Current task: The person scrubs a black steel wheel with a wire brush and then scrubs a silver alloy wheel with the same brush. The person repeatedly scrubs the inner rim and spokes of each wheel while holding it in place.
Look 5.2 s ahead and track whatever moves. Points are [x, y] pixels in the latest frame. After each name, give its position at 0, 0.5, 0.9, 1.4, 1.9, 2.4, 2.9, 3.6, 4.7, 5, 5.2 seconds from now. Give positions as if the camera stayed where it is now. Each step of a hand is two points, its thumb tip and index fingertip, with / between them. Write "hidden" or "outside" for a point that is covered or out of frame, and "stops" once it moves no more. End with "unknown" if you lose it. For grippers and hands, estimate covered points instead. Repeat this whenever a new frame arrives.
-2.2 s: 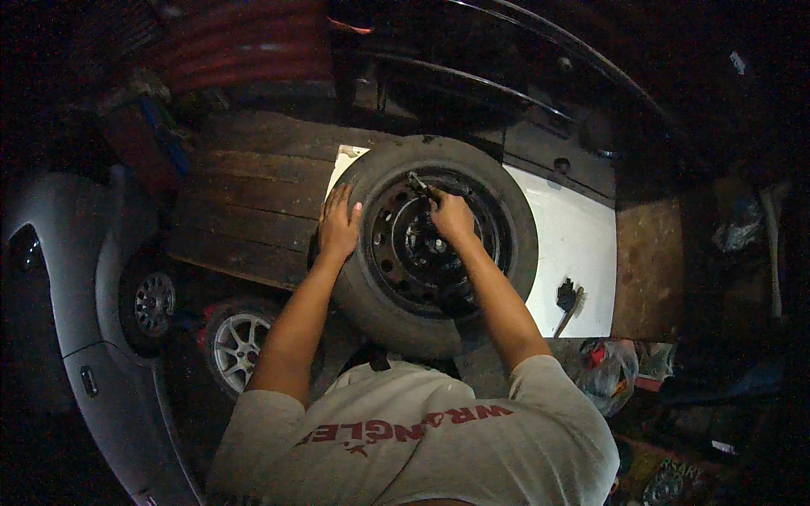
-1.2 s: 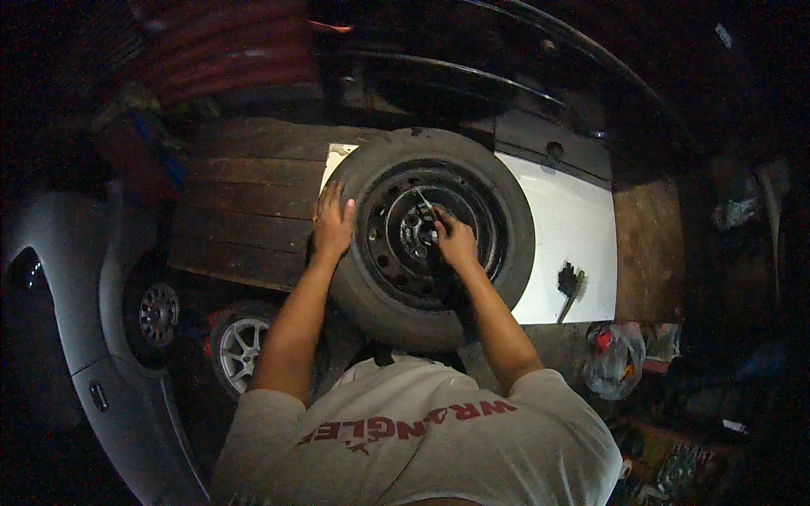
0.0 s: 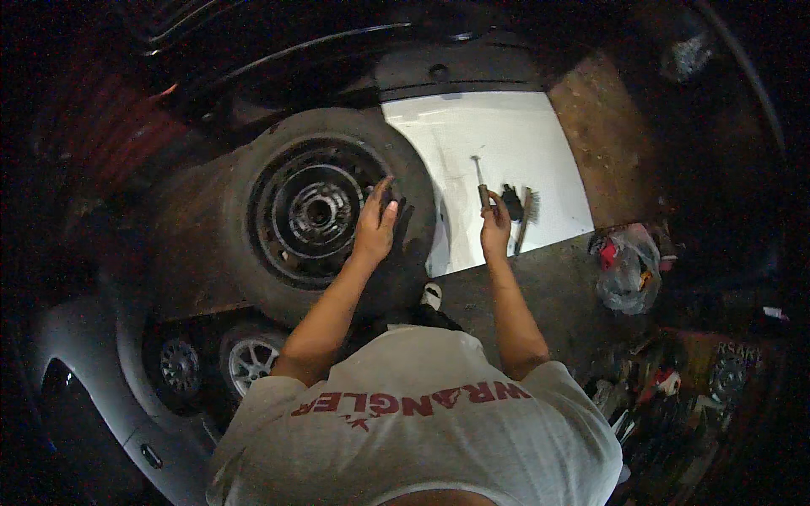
small dark-handled wire brush: [482, 188] [494, 213] [487, 218] [495, 220] stops
black rag: [511, 202] [511, 202] [511, 202] [507, 197] [505, 176] [335, 158] [315, 161] [317, 158] [276, 210] [280, 196] [284, 175]
left hand: [394, 202]/[388, 179] [478, 215]/[470, 195] [464, 218]/[454, 202] [467, 213]/[460, 195] [424, 200]/[414, 176] [238, 221]/[225, 208] [243, 216]/[228, 202] [241, 218]/[228, 206] [237, 215]/[227, 204] [235, 217]/[225, 207] [239, 223]/[230, 213]
right hand: [484, 207]/[488, 192] [493, 235]/[500, 217] [490, 237]/[498, 222] [501, 215]/[491, 199] [491, 187]/[497, 162] [341, 169]/[338, 137] [314, 170]/[324, 157] [318, 162]/[330, 148] [291, 231]/[280, 215] [290, 206]/[286, 199] [293, 185]/[290, 170]

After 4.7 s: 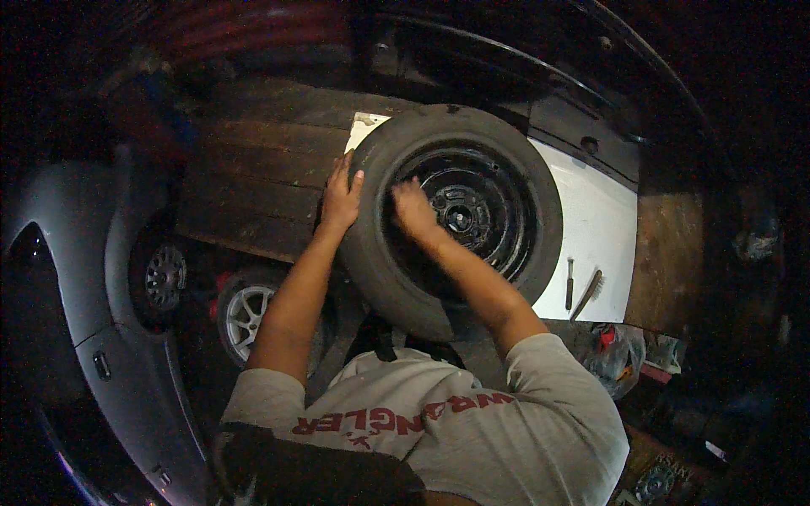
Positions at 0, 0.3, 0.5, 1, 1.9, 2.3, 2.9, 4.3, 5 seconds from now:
black rag: [402, 187] [413, 175] [427, 157] [426, 160] [402, 210] [414, 253] [431, 268] [484, 265] [574, 284]
left hand: [362, 172]/[350, 151] [359, 172]/[346, 153] [359, 180]/[346, 162] [362, 183]/[348, 164] [353, 179]/[341, 162] [356, 187]/[346, 169] [359, 191]/[351, 171] [359, 189]/[354, 171] [490, 225]/[485, 195]
right hand: [399, 214]/[396, 191] [411, 188]/[409, 178] [423, 168]/[428, 153] [418, 168]/[424, 156] [407, 220]/[398, 207] [423, 264]/[408, 254] [440, 279]/[422, 269] [498, 268]/[503, 247] [597, 282]/[590, 273]

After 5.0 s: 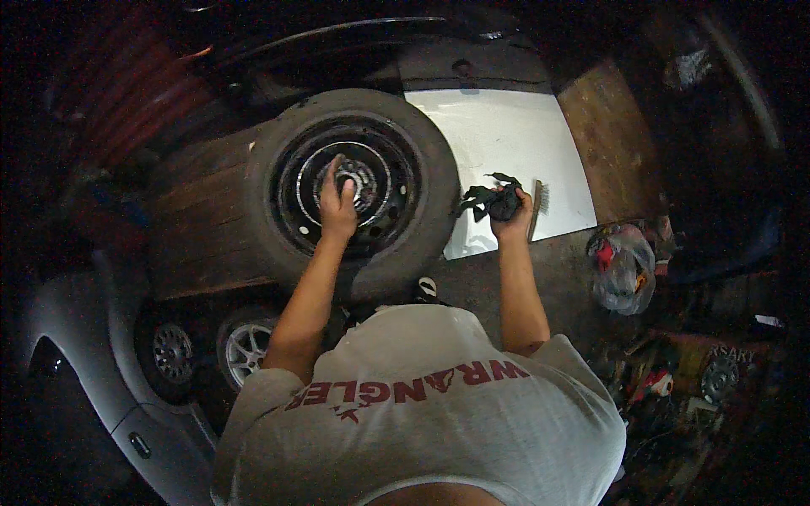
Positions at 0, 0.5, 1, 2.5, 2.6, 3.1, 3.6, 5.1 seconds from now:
black rag: [494, 200] [510, 197] [510, 195] [522, 189] stops
left hand: [351, 179]/[340, 157] [485, 186]/[480, 171] [489, 190]/[487, 174] [321, 191]/[297, 188] [322, 189]/[299, 187] [310, 189]/[291, 187] [319, 195]/[297, 187] [314, 194]/[310, 190]
right hand: [518, 187]/[508, 182] [514, 191]/[522, 179] [511, 202]/[519, 191] [381, 170]/[400, 149] [382, 167]/[397, 149] [389, 166]/[397, 150] [387, 175]/[398, 151] [390, 177]/[402, 161]

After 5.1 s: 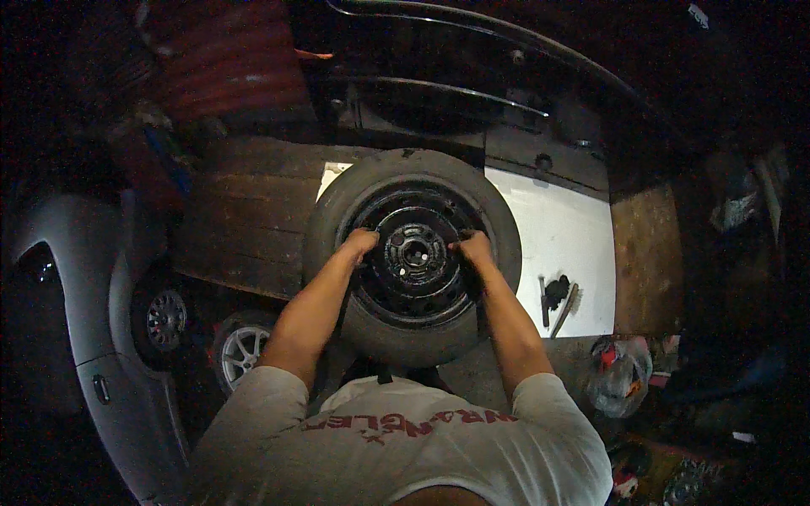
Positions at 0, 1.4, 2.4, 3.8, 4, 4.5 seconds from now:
black steel wheel with tire: [414, 254] [485, 417] [463, 359] [476, 357] stops
left hand: [375, 238]/[370, 231] [470, 388]/[473, 382] [456, 344]/[459, 337] [478, 356]/[482, 338] [464, 351]/[469, 332] [362, 333]/[357, 315]
right hand: [450, 246]/[463, 233] [503, 432]/[512, 432] [470, 377]/[477, 379] [490, 374]/[506, 361] [486, 366]/[502, 349] [413, 330]/[421, 307]

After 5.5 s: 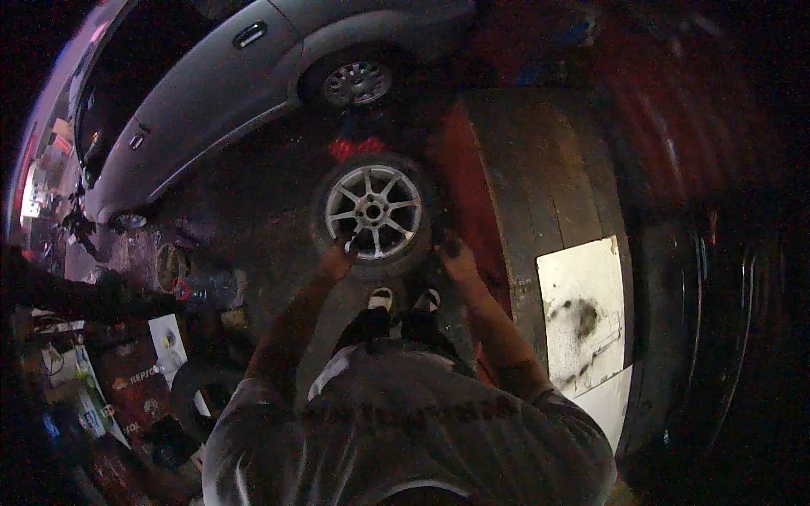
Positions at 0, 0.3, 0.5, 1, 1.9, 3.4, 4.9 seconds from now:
silver alloy wheel with tire: [372, 211] [372, 211] [372, 211] [376, 214] [382, 240] [293, 280] [236, 290]
left hand: [355, 250]/[351, 232] [349, 247]/[344, 231] [349, 241]/[345, 230] [357, 227]/[355, 227] [355, 248]/[353, 246] [243, 217]/[264, 191] [172, 257]/[190, 235]
right hand: [435, 247]/[443, 232] [421, 245]/[428, 229] [418, 239]/[427, 229] [407, 230]/[411, 214] [412, 243]/[415, 241] [318, 368]/[342, 366] [230, 391]/[267, 423]

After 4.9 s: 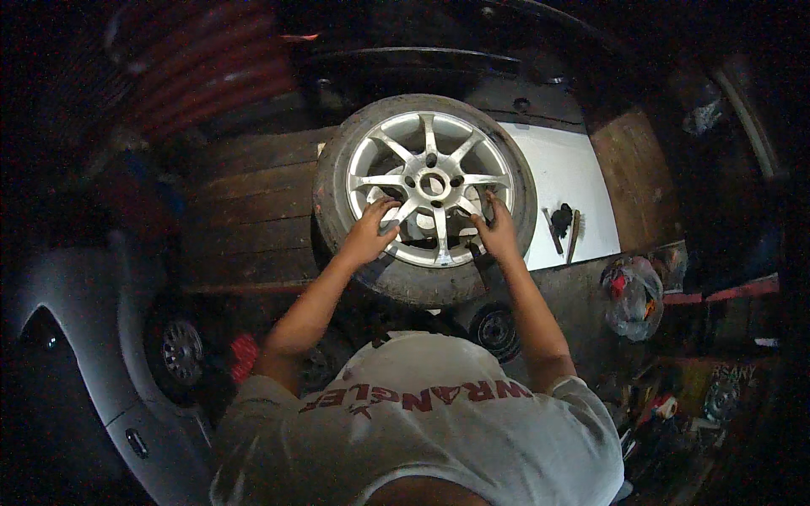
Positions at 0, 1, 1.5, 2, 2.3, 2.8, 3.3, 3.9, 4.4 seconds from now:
small dark-handled wire brush: [553, 233] [553, 233] [545, 233] [536, 237] [541, 212] [522, 209] [488, 210] [477, 204] [474, 214]
left hand: [397, 232]/[396, 205] [506, 230]/[508, 211] [517, 233]/[517, 214] [505, 235]/[505, 217] [452, 228]/[447, 209] [399, 233]/[375, 208] [380, 220]/[357, 199] [377, 218]/[358, 203] unknown
right hand: [474, 217]/[488, 191] [534, 243]/[546, 225] [541, 251]/[550, 241] [532, 252]/[540, 244] [546, 231]/[549, 221] [521, 209]/[525, 205] [482, 215]/[481, 205] [468, 208]/[468, 200] [468, 213]/[467, 204]

